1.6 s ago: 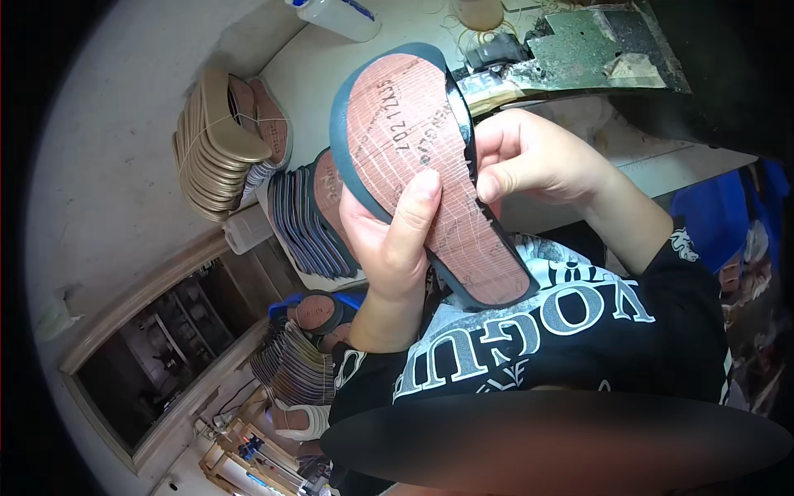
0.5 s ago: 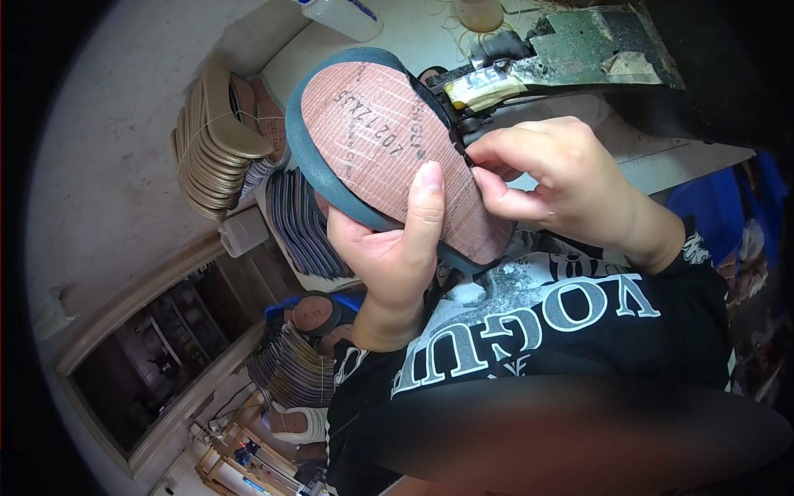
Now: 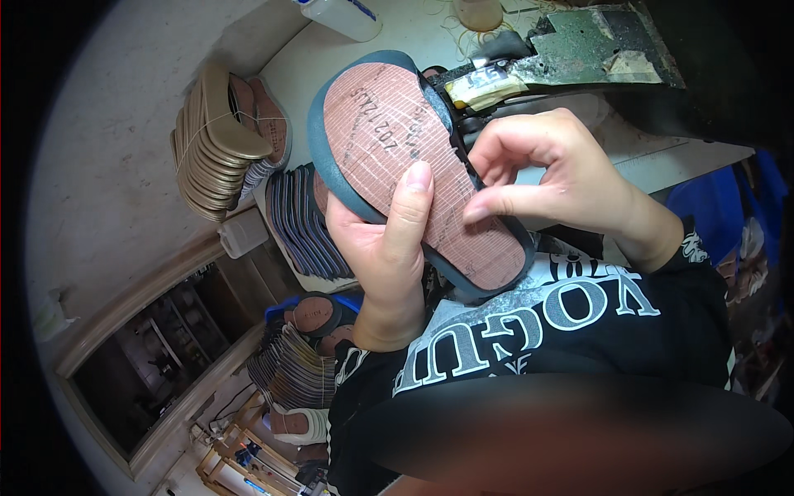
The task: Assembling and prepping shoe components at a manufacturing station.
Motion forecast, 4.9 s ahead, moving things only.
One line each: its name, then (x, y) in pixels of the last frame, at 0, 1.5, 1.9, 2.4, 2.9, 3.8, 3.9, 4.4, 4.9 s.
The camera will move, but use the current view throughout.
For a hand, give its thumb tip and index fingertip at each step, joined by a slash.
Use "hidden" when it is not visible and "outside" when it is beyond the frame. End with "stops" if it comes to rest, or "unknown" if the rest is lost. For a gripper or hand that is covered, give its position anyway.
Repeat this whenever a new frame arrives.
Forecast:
pink insole with black edge wrap: (422, 176) (399, 143) (417, 147) (464, 176) (438, 159) (472, 132) (478, 129) (483, 105) (459, 87)
left hand: (419, 166)/(380, 122) (465, 161)/(424, 131) (392, 120)/(378, 93) (431, 133)/(428, 102) (410, 139)/(386, 104) (430, 82)/(413, 68) (433, 78)/(421, 66) (438, 59)/(431, 56) (397, 33)/(415, 37)
right hand: (478, 210)/(478, 180) (487, 196)/(491, 167) (525, 213)/(516, 121) (517, 144)/(480, 163) (478, 151)/(481, 181) (516, 119)/(505, 136) (522, 116)/(508, 130) (546, 180)/(528, 186) (519, 140)/(493, 163)

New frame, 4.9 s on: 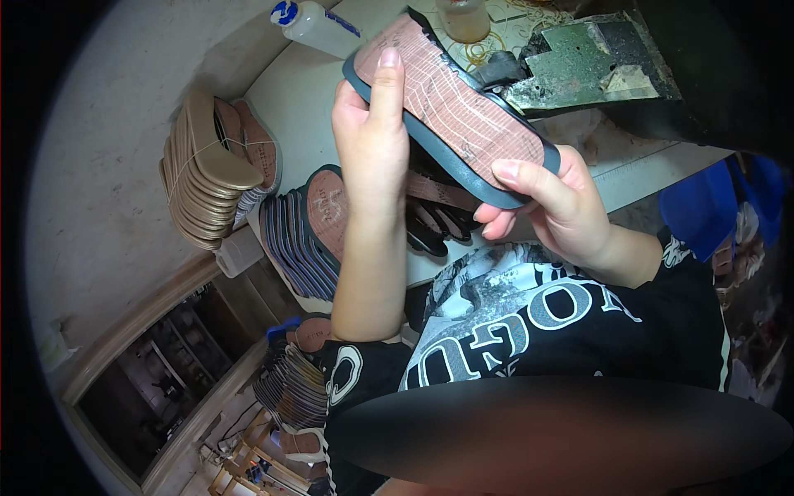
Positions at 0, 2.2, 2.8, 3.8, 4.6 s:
pink insole with black edge wrap: (447, 112) (453, 131) (464, 128) (448, 165) (462, 156)
left hand: (382, 57)/(400, 58) (413, 62)/(400, 92) (440, 81)/(389, 61) (466, 121)/(449, 131) (442, 122)/(396, 161)
right hand: (509, 164)/(484, 187) (484, 178)/(468, 183) (488, 188)/(461, 203) (491, 157)/(476, 174) (505, 186)/(495, 197)

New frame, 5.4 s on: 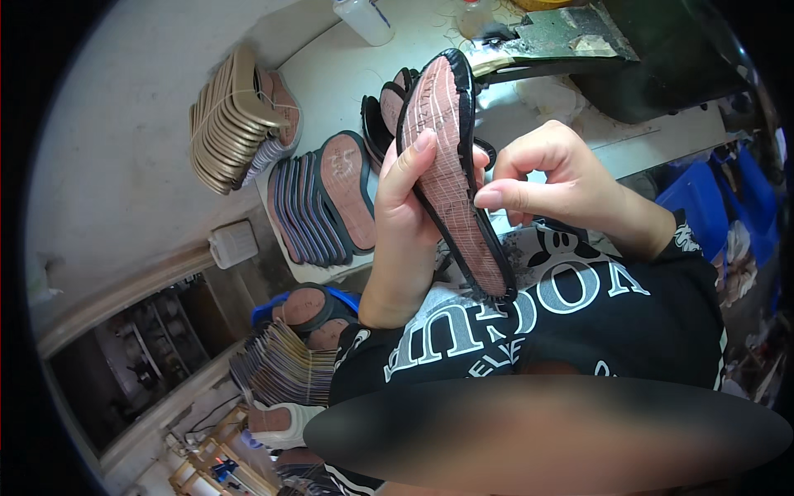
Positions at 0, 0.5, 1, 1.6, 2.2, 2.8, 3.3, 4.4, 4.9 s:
pink insole with black edge wrap: (449, 174) (423, 149) (421, 150) (411, 140) (428, 147) (419, 146) (416, 151) (411, 167) (423, 180)
left hand: (410, 141)/(450, 124) (401, 127)/(395, 103) (416, 128)/(407, 106) (438, 137)/(400, 112) (439, 136)/(414, 107) (439, 137)/(411, 115) (420, 137)/(398, 114) (382, 130)/(380, 104) (397, 136)/(414, 113)
right hand: (485, 201)/(500, 214) (463, 163)/(458, 148) (465, 166)/(466, 150) (473, 146)/(476, 140) (472, 158)/(483, 157) (473, 146)/(478, 137) (458, 153)/(478, 158) (450, 98)/(471, 122) (441, 183)/(443, 184)

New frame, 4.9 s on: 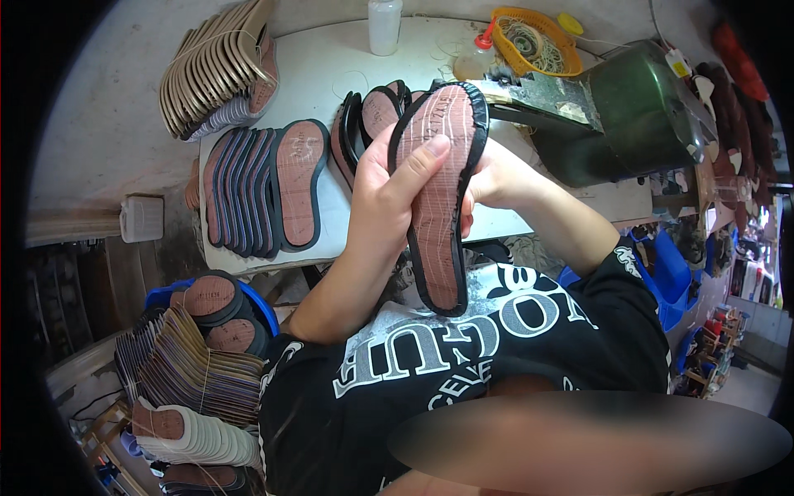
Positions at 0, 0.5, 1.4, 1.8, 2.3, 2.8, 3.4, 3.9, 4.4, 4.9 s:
pink insole with black edge wrap: (437, 192) (417, 160) (424, 154) (423, 139) (403, 133) (427, 132) (422, 132) (376, 135) (403, 139) (403, 157)
left hand: (438, 140)/(446, 128) (421, 129)/(400, 119) (432, 141)/(413, 121) (449, 159)/(436, 141) (423, 154)/(414, 134) (444, 157)/(431, 146) (445, 165)/(429, 145) (410, 155)/(387, 127) (432, 167)/(419, 153) (406, 155)/(403, 138)
right hand: (451, 201)/(440, 205) (437, 178)/(445, 185) (461, 162)/(460, 159) (467, 162)/(464, 161) (476, 134)/(479, 137) (456, 159)/(465, 151) (453, 164)/(466, 156) (463, 139)/(457, 126) (452, 145)/(452, 154) (456, 156)/(454, 137)

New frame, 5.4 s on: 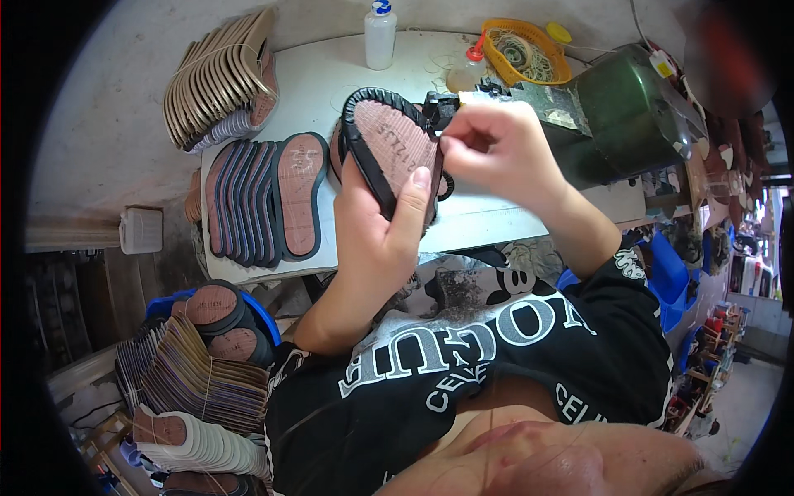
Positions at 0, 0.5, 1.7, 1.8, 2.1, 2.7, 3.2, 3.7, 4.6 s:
pink insole with black edge wrap: (397, 159) (413, 156) (397, 165) (397, 167) (396, 179) (394, 186) (407, 177) (403, 162) (285, 220)
left hand: (423, 176)/(406, 150) (440, 179)/(412, 151) (386, 152)/(371, 123) (384, 150)/(371, 120) (371, 128)/(381, 115) (385, 100)/(405, 103) (394, 102)/(401, 95) (384, 115)/(386, 99) (227, 200)/(233, 166)
right hand: (450, 148)/(456, 148) (453, 156)/(451, 144) (443, 159)/(447, 144) (445, 158)/(449, 143) (455, 185)/(446, 172) (481, 234)/(470, 227) (462, 204)/(454, 192) (452, 210)/(460, 190) (429, 85)/(422, 99)

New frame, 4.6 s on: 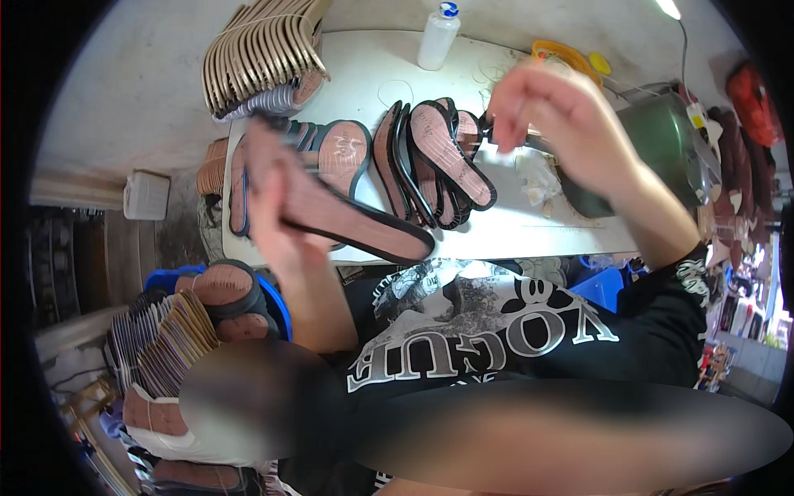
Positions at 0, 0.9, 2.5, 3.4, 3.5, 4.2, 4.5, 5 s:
pink insole with black edge wrap: (329, 208) (339, 158) (499, 174) (515, 195) (512, 191) (499, 169) (512, 159) (520, 147)
left hand: (268, 179)/(277, 142) (316, 154)/(323, 127) (509, 149)/(480, 113) (526, 169)/(498, 133) (519, 162)/(491, 128) (493, 124)/(476, 115) (513, 122)/(492, 117) (518, 107)/(494, 107)
right hand: (515, 103)/(503, 113) (540, 85)/(553, 88) (520, 200)/(520, 185) (548, 190)/(535, 194) (549, 186)/(533, 190) (506, 223)/(486, 222) (523, 212)/(503, 211) (543, 195)/(522, 200)

